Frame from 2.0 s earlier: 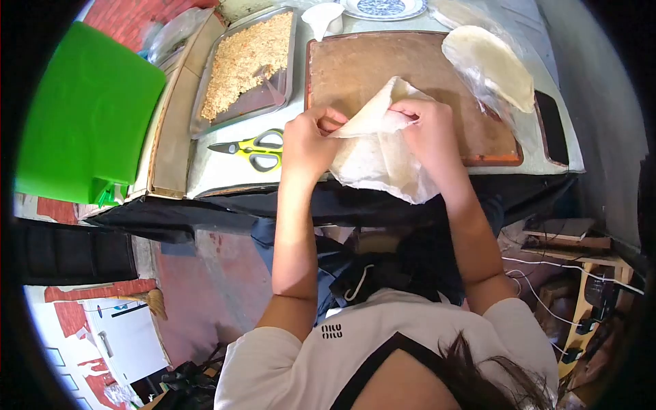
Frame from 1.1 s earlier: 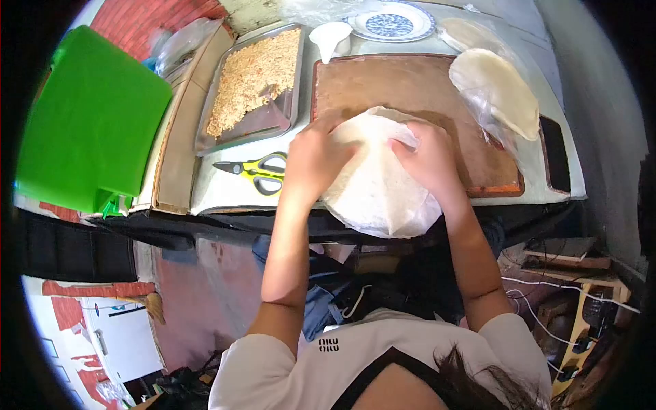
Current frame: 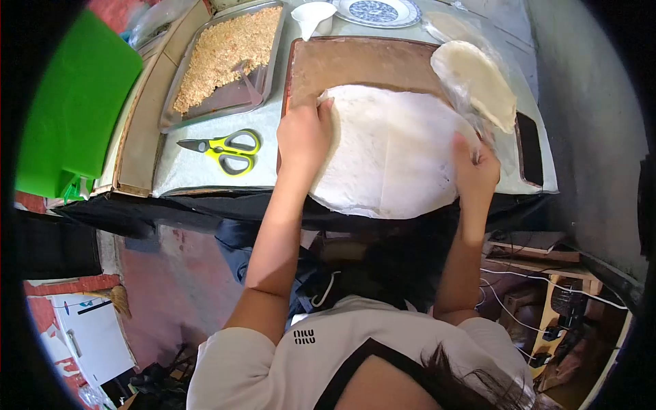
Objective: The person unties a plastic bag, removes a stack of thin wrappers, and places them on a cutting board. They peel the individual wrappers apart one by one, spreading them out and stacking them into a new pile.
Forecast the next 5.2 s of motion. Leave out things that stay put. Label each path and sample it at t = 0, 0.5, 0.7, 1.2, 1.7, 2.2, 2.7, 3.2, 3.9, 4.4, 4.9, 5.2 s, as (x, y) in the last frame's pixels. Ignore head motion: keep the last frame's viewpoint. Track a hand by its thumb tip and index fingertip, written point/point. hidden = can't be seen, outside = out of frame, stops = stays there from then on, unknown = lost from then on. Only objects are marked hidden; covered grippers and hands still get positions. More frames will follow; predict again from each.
stack of thin round white wrappers: (367, 152) (371, 148) (366, 145) (268, 202) (218, 244) (356, 127) (356, 134) (361, 124) (359, 124) (358, 132) stops
single thin translucent round wrapper: (425, 154) (457, 171) (476, 177) (507, 150) (364, 106) (373, 103) (383, 100) stops
left hand: (329, 102)/(316, 108) (324, 101)/(313, 108) (321, 97)/(307, 107) (208, 148)/(227, 133) (148, 206)/(163, 181) (244, 22)/(273, 19) (284, 135)/(295, 126) (296, 143)/(302, 134) (320, 160)/(316, 164) (309, 157)/(312, 171) (332, 185)/(337, 185) (332, 188)/(339, 184)
right hand: (457, 135)/(458, 146) (502, 168)/(494, 170) (527, 172)/(519, 177) (543, 117)/(523, 108) (404, 83)/(400, 71) (424, 125)/(419, 79) (378, 149)/(382, 132) (312, 173)/(320, 160) (332, 165)/(333, 160) (358, 197)/(359, 187) (360, 193)/(364, 189) (363, 190)/(366, 185)

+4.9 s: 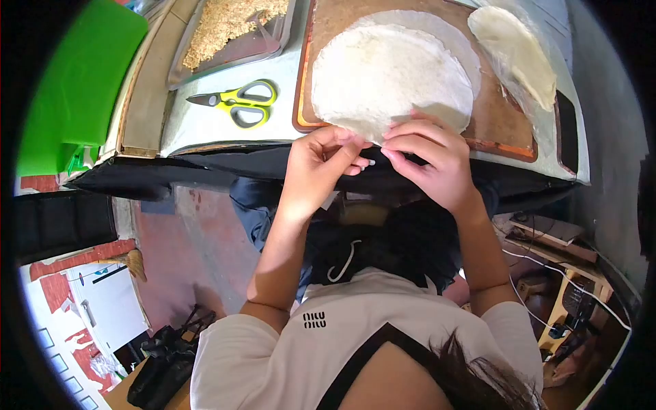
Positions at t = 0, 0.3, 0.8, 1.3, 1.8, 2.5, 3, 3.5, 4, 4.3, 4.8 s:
stack of thin round white wrappers: (392, 82) (393, 83) (393, 83) (392, 83) (392, 82) (392, 82) (392, 82) (391, 80) (392, 78) (398, 78) (404, 72)
left hand: (357, 141)/(364, 141) (357, 144)/(365, 140) (363, 144)/(365, 140) (363, 146)/(363, 141) (364, 149)/(364, 140) (357, 142)/(357, 141) (358, 147)/(355, 140) (358, 127)/(360, 134) (357, 123)/(354, 128) (358, 123)/(347, 123) (362, 130)/(348, 129)
right hand: (390, 151)/(395, 146) (393, 148)/(397, 142) (377, 141)/(381, 133) (376, 143)/(385, 139) (376, 143)/(385, 139) (371, 143)/(373, 136) (368, 140)/(377, 135) (370, 130)/(378, 125) (371, 129)/(383, 122) (367, 131)/(364, 104) (386, 108)/(391, 107)

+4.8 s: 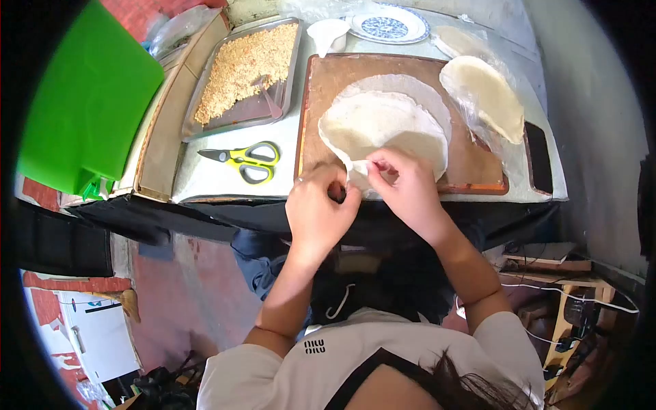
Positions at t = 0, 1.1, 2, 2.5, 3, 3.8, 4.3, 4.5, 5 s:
stack of thin round white wrappers: (383, 135) (389, 132) (397, 133) (392, 130) (385, 127) (396, 137) (391, 149) (388, 142) (383, 139)
left hand: (352, 186)/(340, 186) (346, 160)/(335, 118) (346, 151)/(338, 109) (379, 162)/(337, 127) (354, 134)/(324, 108) (350, 143)/(335, 102) (351, 153)/(349, 145) (350, 154)/(346, 144) (352, 156)/(352, 146)
right hand: (370, 167)/(374, 165) (373, 159)/(367, 147) (370, 149)/(367, 130) (377, 152)/(387, 152) (398, 127)/(410, 126) (385, 163)/(373, 155) (361, 171)/(360, 157) (367, 166)/(359, 163) (392, 159)/(388, 155)

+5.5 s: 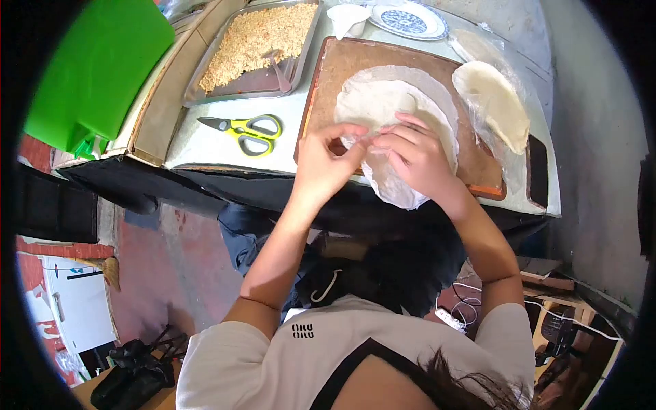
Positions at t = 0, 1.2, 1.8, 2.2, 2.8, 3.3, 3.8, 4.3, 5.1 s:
stack of thin round white wrappers: (396, 128) (392, 155) (397, 132) (399, 134) (400, 136) (399, 136) stops
left hand: (359, 145)/(363, 135) (344, 133)/(354, 102) (347, 147)/(341, 121) (343, 146)/(346, 124) (350, 151)/(343, 121) (363, 172)/(338, 121) (365, 177)/(330, 118) (362, 178)/(320, 119) (373, 180)/(322, 123)
right hand: (384, 151)/(373, 141) (371, 151)/(366, 143) (401, 93)/(406, 88) (375, 149)/(381, 130) (377, 186)/(385, 167) (377, 181)/(382, 165) (378, 177)/(383, 169) (380, 172)/(385, 169) (384, 165)/(386, 161)

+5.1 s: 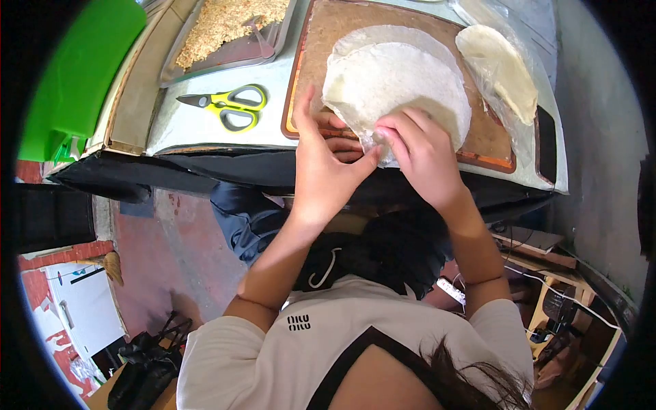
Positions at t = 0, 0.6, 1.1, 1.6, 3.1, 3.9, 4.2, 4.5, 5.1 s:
stack of thin round white wrappers: (396, 98) (405, 87) (404, 85) (400, 81) (388, 70) (376, 90) (377, 94) (375, 94) (389, 100)
left hand: (372, 150)/(310, 88) (371, 135)/(327, 72) (360, 122)/(324, 60) (369, 125)/(338, 65) (342, 65)/(319, 34) (332, 82)/(311, 56) (328, 78)/(313, 56) (331, 78)/(314, 53) (346, 80)/(336, 23)
right hand: (384, 133)/(387, 128) (380, 129)/(373, 101) (370, 115)/(362, 82) (376, 106)/(369, 83) (361, 91)/(353, 78) (373, 115)/(356, 102) (348, 122)/(353, 108) (359, 107)/(357, 97) (358, 127)/(375, 120)

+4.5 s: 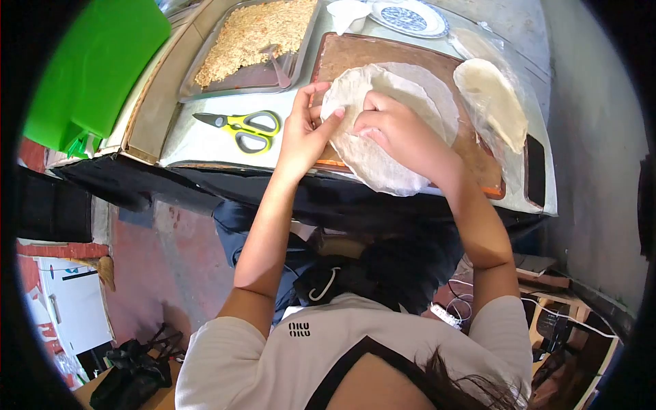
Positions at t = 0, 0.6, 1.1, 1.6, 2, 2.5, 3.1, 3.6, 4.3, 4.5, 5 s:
stack of thin round white wrappers: (379, 128) (392, 135) (394, 123) (395, 129) (400, 129) (397, 133) (400, 132) (387, 140) (391, 140) (390, 145) (394, 158)
left hand: (341, 112)/(328, 87) (355, 116)/(349, 62) (363, 132)/(330, 77) (352, 128)/(336, 77) (350, 131)/(343, 77) (348, 133)/(347, 99) (353, 126)/(342, 132) (336, 123)/(340, 97) (356, 104)/(350, 120) (345, 120)/(338, 131) (381, 111)/(371, 107)
right hand: (365, 140)/(364, 130) (364, 158)/(379, 153) (378, 137)/(383, 101) (378, 135)/(380, 124) (380, 139)/(384, 125) (389, 131)/(392, 121) (367, 120)/(371, 108) (394, 117)/(394, 109) (411, 92)/(413, 100) (418, 102)/(419, 108) (384, 117)/(392, 101)

